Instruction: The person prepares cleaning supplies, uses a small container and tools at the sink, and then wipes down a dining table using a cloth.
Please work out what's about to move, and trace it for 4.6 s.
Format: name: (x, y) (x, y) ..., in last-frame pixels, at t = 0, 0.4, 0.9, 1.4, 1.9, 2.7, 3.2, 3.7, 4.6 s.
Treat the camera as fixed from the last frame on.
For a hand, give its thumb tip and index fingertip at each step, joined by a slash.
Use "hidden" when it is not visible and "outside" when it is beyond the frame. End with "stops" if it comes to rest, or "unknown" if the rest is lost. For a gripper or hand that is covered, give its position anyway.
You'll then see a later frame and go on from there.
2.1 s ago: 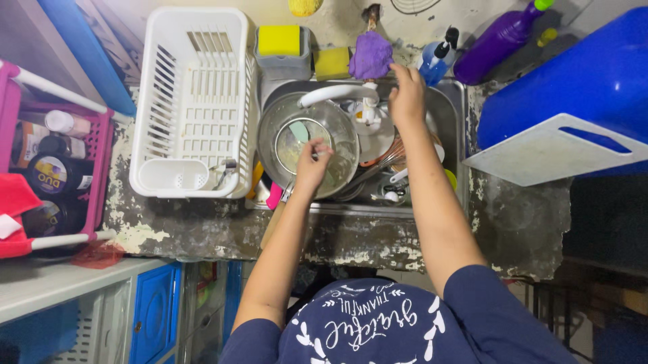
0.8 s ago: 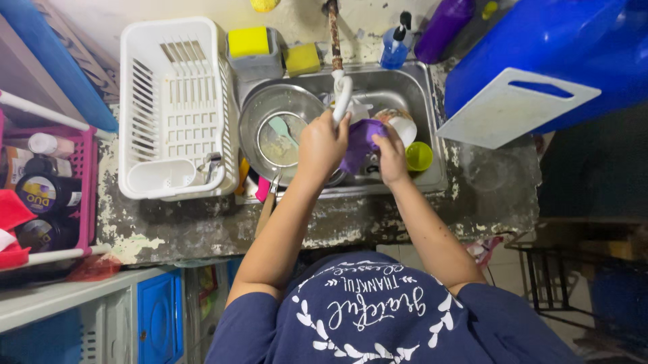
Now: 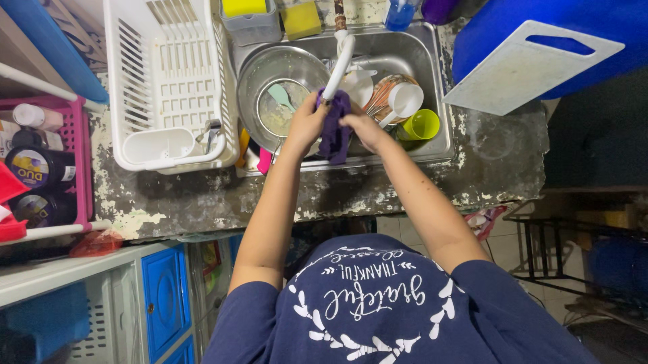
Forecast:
purple cleaning cloth: (334, 125) (318, 134) (332, 118) (341, 111) (376, 130) (365, 114) (365, 133) (365, 153) outside
left hand: (327, 106)/(327, 103) (293, 106)/(305, 106) (320, 103)/(326, 102) (324, 99)/(337, 96) (361, 107)/(378, 111) (369, 117)/(363, 116) (363, 116)/(364, 115) (366, 137)/(362, 121) outside
right hand: (342, 121)/(335, 108) (344, 132)/(337, 122) (343, 77)/(343, 65) (359, 108)/(360, 86) (381, 146)/(375, 125) (353, 148)/(351, 135) (336, 142)/(341, 122) (364, 166)/(369, 141) outside

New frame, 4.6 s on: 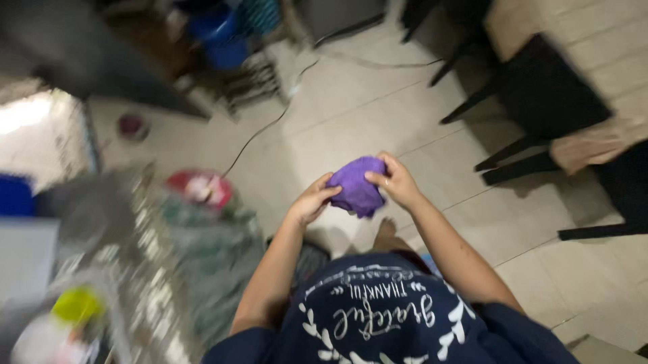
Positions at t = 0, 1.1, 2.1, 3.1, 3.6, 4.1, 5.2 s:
purple cleaning cloth: (357, 186) (596, 48) outside outside outside (589, 137) (606, 78)
left hand: (341, 192)/(345, 180) (595, 39)/(590, 31) (621, 69)/(616, 63) (558, 109)/(547, 105) (579, 124)/(563, 118) (557, 150)/(560, 144) (552, 148)/(554, 142)
right hand: (368, 175)/(373, 171) (599, 65)/(610, 57) outside outside outside (593, 139)/(580, 134) (613, 86)/(605, 82)

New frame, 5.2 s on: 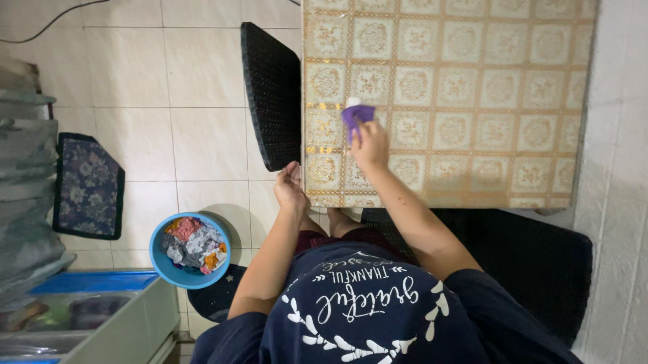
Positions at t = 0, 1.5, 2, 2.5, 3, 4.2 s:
purple cleaning cloth: (357, 119) (387, 121) (366, 129) (367, 15) outside outside
left hand: (283, 170)/(293, 164) (315, 74)/(320, 75) (270, 21)/(276, 25) (288, 1)/(295, 5) (305, 21)/(307, 33) outside
right hand: (355, 133)/(357, 124) (413, 112)/(401, 105) (358, 133)/(375, 130) (354, 28)/(369, 21) outside outside

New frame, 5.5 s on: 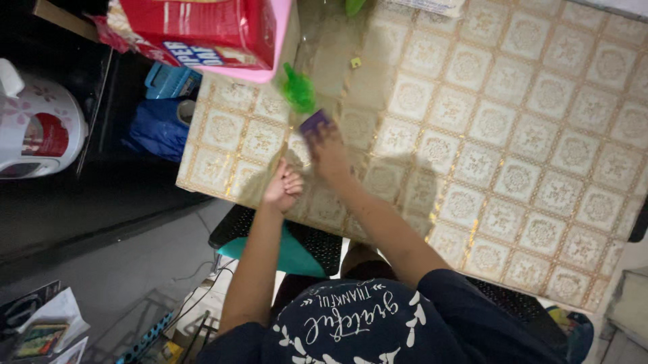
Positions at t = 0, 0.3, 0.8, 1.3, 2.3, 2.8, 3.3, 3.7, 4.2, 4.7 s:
purple cleaning cloth: (316, 126) (363, 154) (242, 125) (370, 181) (477, 174) (547, 217) (547, 264) (569, 224) (591, 234) (546, 93)
left hand: (284, 160)/(285, 175) (248, 160)/(244, 175) (200, 194)/(200, 206) (253, 176)/(250, 186) (406, 168)/(397, 175) (422, 158)/(416, 166) (438, 157)/(431, 164) (471, 169)/(462, 173) (453, 133)/(448, 139) (443, 103)/(439, 111)
right hand: (316, 152)/(314, 130) (355, 182)/(356, 164) (237, 147)/(240, 128) (358, 199)/(361, 188) (459, 186)/(470, 180) (525, 219)/(540, 213) (527, 259)/(544, 260) (547, 226)/(564, 224) (568, 226)/(589, 235) (524, 106)/(544, 93)

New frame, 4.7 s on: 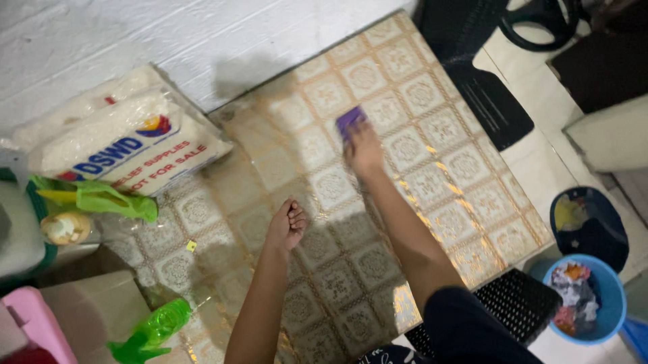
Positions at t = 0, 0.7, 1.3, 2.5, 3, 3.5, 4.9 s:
purple cleaning cloth: (351, 123) (314, 103) (275, 233) outside (360, 267) (299, 266) outside
left hand: (291, 197)/(293, 208) (264, 206)/(267, 214) (326, 295)/(326, 307) (349, 336)/(358, 336) (315, 309)/(318, 321) (321, 345)/(319, 357) outside
right hand: (348, 143)/(350, 124) (315, 122)/(312, 104) (295, 245)/(275, 239) outside/(334, 362) (382, 247)/(385, 234) (292, 242)/(281, 231) outside

